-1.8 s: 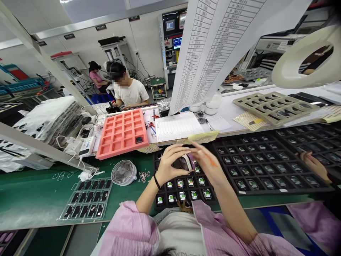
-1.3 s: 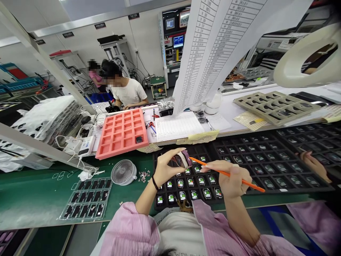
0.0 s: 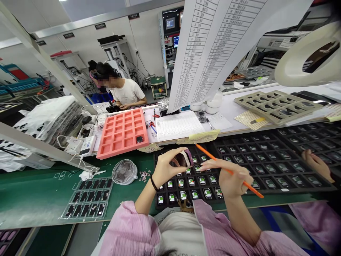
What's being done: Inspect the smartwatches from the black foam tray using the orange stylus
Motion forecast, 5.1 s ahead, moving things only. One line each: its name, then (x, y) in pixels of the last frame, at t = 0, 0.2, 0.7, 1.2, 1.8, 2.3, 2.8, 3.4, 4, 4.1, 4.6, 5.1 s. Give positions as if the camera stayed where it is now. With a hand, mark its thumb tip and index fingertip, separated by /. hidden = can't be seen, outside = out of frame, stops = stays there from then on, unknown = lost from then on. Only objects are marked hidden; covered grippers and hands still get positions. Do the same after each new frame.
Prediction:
orange stylus: (229, 171) (209, 159) (207, 157) (208, 156) (209, 150) (191, 150) (200, 152) (199, 155) (201, 154) (202, 154) (207, 149) (212, 150)
cream smartwatch: (185, 159) (186, 156) (185, 155) (178, 151) (183, 151) (176, 153) hidden hidden (175, 152) stops
purple smartwatch: (189, 157) (191, 154) (189, 155) (193, 154) (196, 149) (186, 152) (184, 151) stops
cream smartwatch: hidden hidden hidden hidden (187, 169) (187, 169) (187, 169) (187, 169) (186, 166) (186, 165) (187, 158) (185, 155)
cream smartwatch: hidden hidden hidden hidden (197, 168) (197, 168) (197, 168) (197, 168) (197, 164) (198, 164) (198, 159) (198, 157)
left hand: (188, 166)/(187, 149) (188, 163)/(189, 148) (196, 166)/(191, 149) (186, 158)/(177, 144) (182, 152)/(180, 141) (177, 154)/(178, 152) (181, 157)/(182, 155) (183, 156)/(184, 155) (186, 163)/(186, 156) (187, 162)/(186, 155) (191, 150)/(190, 145) (191, 149)/(191, 144)
right hand: (230, 167)/(206, 166) (194, 160)/(204, 165) (191, 156)/(206, 163) (196, 153)/(207, 163) (195, 152)/(210, 158) (184, 151)/(190, 155) (193, 154)/(193, 154) (194, 156)/(193, 157) (197, 151)/(195, 153) (198, 150)/(195, 152) (197, 149)/(197, 148) (201, 150)/(199, 148)

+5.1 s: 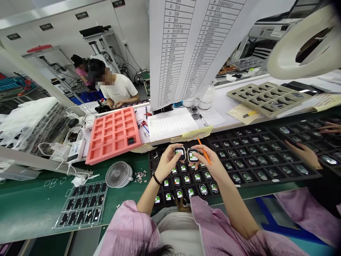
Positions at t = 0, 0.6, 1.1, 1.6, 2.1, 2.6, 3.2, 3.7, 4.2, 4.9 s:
orange stylus: (204, 151) (207, 155) (207, 153) (224, 159) (199, 150) (199, 151) stops
cream smartwatch: (180, 154) (179, 152) (179, 153) (150, 171) (174, 147) (175, 149) (176, 151) (176, 147) (176, 149) (177, 150)
cream smartwatch: (193, 155) (192, 153) (193, 153) (223, 159) (190, 147) (190, 149) stops
left hand: (183, 152)/(183, 146) (179, 151)/(181, 146) (180, 153)/(182, 147) (146, 191)/(157, 161) (177, 155)/(174, 143) (175, 152)/(175, 144) (173, 149)/(177, 146) (179, 155)/(176, 142) (176, 151)/(176, 144) (175, 151)/(178, 146)
right hand: (193, 152)/(192, 149) (197, 154)/(192, 148) (196, 154)/(193, 149) (232, 174)/(218, 154) (188, 157)/(189, 144) (191, 153)/(188, 145) (194, 151)/(189, 149) (190, 157)/(189, 146) (192, 153)/(189, 147) (195, 151)/(191, 149)

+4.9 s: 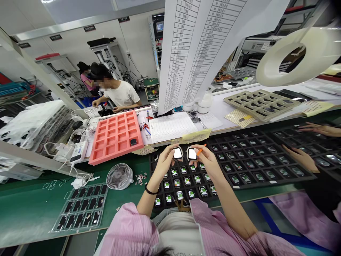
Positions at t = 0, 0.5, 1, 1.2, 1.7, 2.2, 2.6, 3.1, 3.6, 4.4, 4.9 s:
orange stylus: (200, 151) (202, 150) (201, 150) (202, 148) (200, 150) (202, 149) (202, 149) (203, 149) (201, 150) (195, 154) (195, 160)
cream smartwatch: (177, 153) (177, 151) (178, 155) (177, 153) (179, 159) (180, 153) (178, 152) (178, 153) (176, 152) (183, 159) (186, 162)
cream smartwatch: (192, 153) (192, 152) (193, 154) (192, 153) (194, 157) (193, 152) (193, 153) (195, 153) (193, 152) (188, 157) (191, 160)
left hand: (176, 149)/(179, 145) (179, 152)/(178, 144) (181, 152)/(181, 148) (182, 156)/(180, 146) (182, 152)/(182, 152) (181, 156)/(180, 143) (180, 157)/(178, 142) (179, 155)/(178, 143) (182, 159)/(176, 142) (186, 163)/(189, 150) (189, 167)/(193, 153)
right hand: (195, 149)/(191, 148) (192, 153)/(192, 146) (191, 152)/(191, 148) (190, 157)/(191, 147) (191, 150)/(191, 150) (191, 154)/(192, 146) (193, 151)/(192, 146) (195, 149)/(193, 148) (190, 156)/(191, 147) (188, 160)/(185, 148) (191, 162)/(187, 154)

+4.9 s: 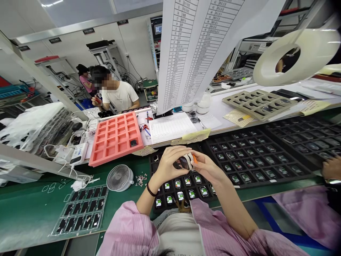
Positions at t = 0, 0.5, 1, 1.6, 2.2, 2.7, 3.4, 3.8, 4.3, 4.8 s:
orange stylus: (195, 159) (196, 160) (228, 160) (227, 164) (227, 162) (234, 162) (208, 158) (209, 157) (209, 156) (212, 153)
cream smartwatch: (186, 162) (187, 163) (184, 157) (185, 158) (186, 159) (185, 156) (184, 155) (182, 154) (174, 146) (179, 148)
cream smartwatch: (191, 160) (191, 161) (179, 157) (181, 157) (183, 159) (184, 157) (184, 154) (183, 152) (188, 147) (190, 142)
left hand: (189, 167)/(192, 153) (188, 167)/(194, 153) (186, 164)/(187, 147) (187, 165)/(188, 149) (188, 166)/(191, 149) (187, 164)/(189, 148) (195, 165)/(189, 146) (194, 163)/(189, 146) (182, 152)/(174, 138) (179, 151)/(175, 139)
right hand: (191, 162)/(186, 154) (188, 163)/(185, 151) (230, 157)/(211, 157) (219, 158)/(203, 161) (212, 156)/(199, 162) (217, 152)/(209, 158) (191, 156)/(205, 160) (195, 153)/(204, 160) (194, 152)/(206, 157) (195, 152)/(210, 156)

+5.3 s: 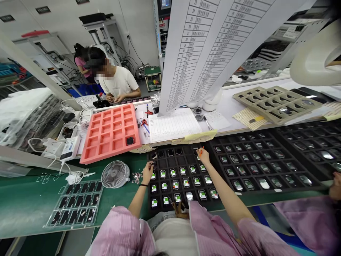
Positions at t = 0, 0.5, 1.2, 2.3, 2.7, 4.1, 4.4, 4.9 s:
orange stylus: (201, 151) (201, 149) (204, 155) (197, 161) (198, 167) stops
cream smartwatch: (153, 176) (153, 176) (153, 176) (166, 166) (160, 163) (167, 166) stops
purple smartwatch: hidden (199, 158) hidden (190, 160) (191, 166) (185, 168) (186, 167) (187, 166)
left hand: (153, 165)/(153, 162) (151, 165)/(151, 162) (151, 168)/(152, 167) (163, 168)/(162, 160) (158, 165)/(162, 158) (171, 166)/(169, 156) (168, 164)/(169, 156) (174, 176)/(170, 156)
right hand: (194, 148)/(195, 150) (196, 146)/(197, 145) (197, 155)/(199, 154) (190, 158)/(187, 155) (192, 163)/(189, 160) (187, 166)/(182, 159) (187, 166)/(182, 159) (186, 173)/(184, 159)

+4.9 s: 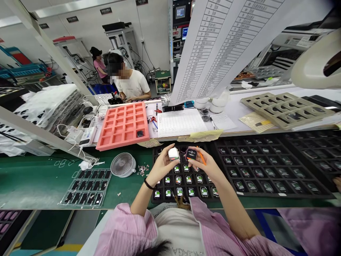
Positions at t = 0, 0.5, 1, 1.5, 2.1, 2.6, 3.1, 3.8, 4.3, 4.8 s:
cream smartwatch: (174, 154) (170, 165) (173, 152) stops
purple smartwatch: (191, 154) (196, 160) (187, 152) (189, 154) (189, 152) stops
left hand: (179, 159)/(176, 144) (169, 176)/(173, 151) (175, 153)/(174, 143) (172, 150)/(174, 144) (176, 156)/(173, 143) (175, 151)/(178, 148) (176, 151)/(177, 148) (173, 150)/(176, 145) stops
right hand: (189, 159)/(188, 149) (197, 169)/(191, 151) (186, 158)/(185, 146) (188, 155)/(185, 148) (189, 155)/(187, 146) (191, 153)/(188, 147) (190, 155)/(188, 147) (190, 155)/(188, 147) (195, 150)/(189, 147) (192, 155)/(190, 147)

